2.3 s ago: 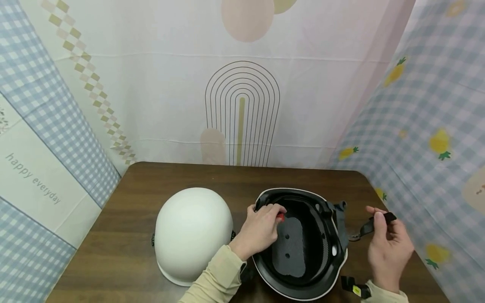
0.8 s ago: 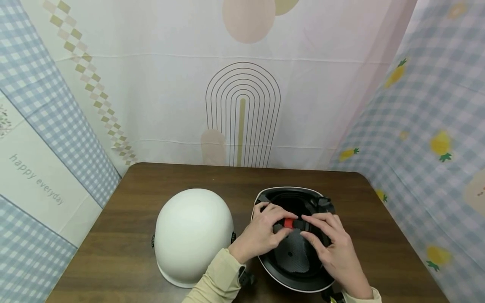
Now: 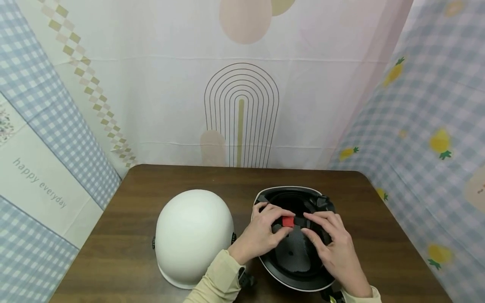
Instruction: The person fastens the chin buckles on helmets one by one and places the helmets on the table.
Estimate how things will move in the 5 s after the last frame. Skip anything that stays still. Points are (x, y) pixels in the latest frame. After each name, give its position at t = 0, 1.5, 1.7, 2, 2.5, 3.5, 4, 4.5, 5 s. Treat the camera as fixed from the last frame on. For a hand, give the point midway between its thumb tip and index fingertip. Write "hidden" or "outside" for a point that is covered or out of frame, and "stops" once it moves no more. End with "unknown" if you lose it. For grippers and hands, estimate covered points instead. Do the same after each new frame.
left hand: (296, 223) (299, 226) (299, 228) (301, 229) (301, 228) (273, 207) (270, 213) (269, 218) (269, 222)
right hand: (304, 223) (304, 227) (304, 228) (302, 230) (304, 229) (341, 224) (342, 223) (349, 221) (346, 219)

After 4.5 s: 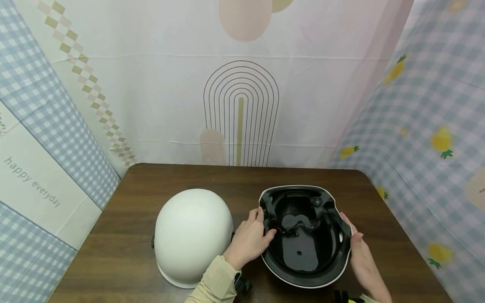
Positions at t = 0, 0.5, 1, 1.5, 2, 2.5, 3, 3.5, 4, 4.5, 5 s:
left hand: (269, 217) (269, 222) (265, 222) (266, 227) (270, 231) (271, 230) (273, 233) (282, 199) (324, 216) (319, 214) (320, 211)
right hand: (350, 221) (347, 219) (346, 220) (342, 219) (337, 216) (331, 216) (327, 216) (330, 217) (330, 216) (334, 217) (332, 224)

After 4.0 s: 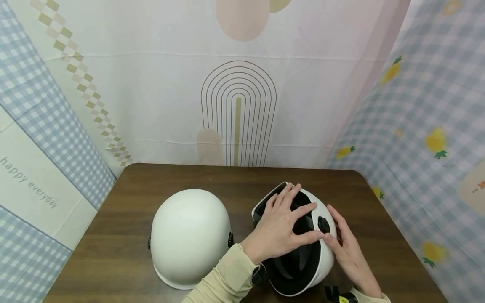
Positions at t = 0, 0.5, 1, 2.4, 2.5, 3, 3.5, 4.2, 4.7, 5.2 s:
left hand: (320, 216) (316, 214) (317, 211) (304, 210) (303, 209) (295, 205) (290, 205) unknown

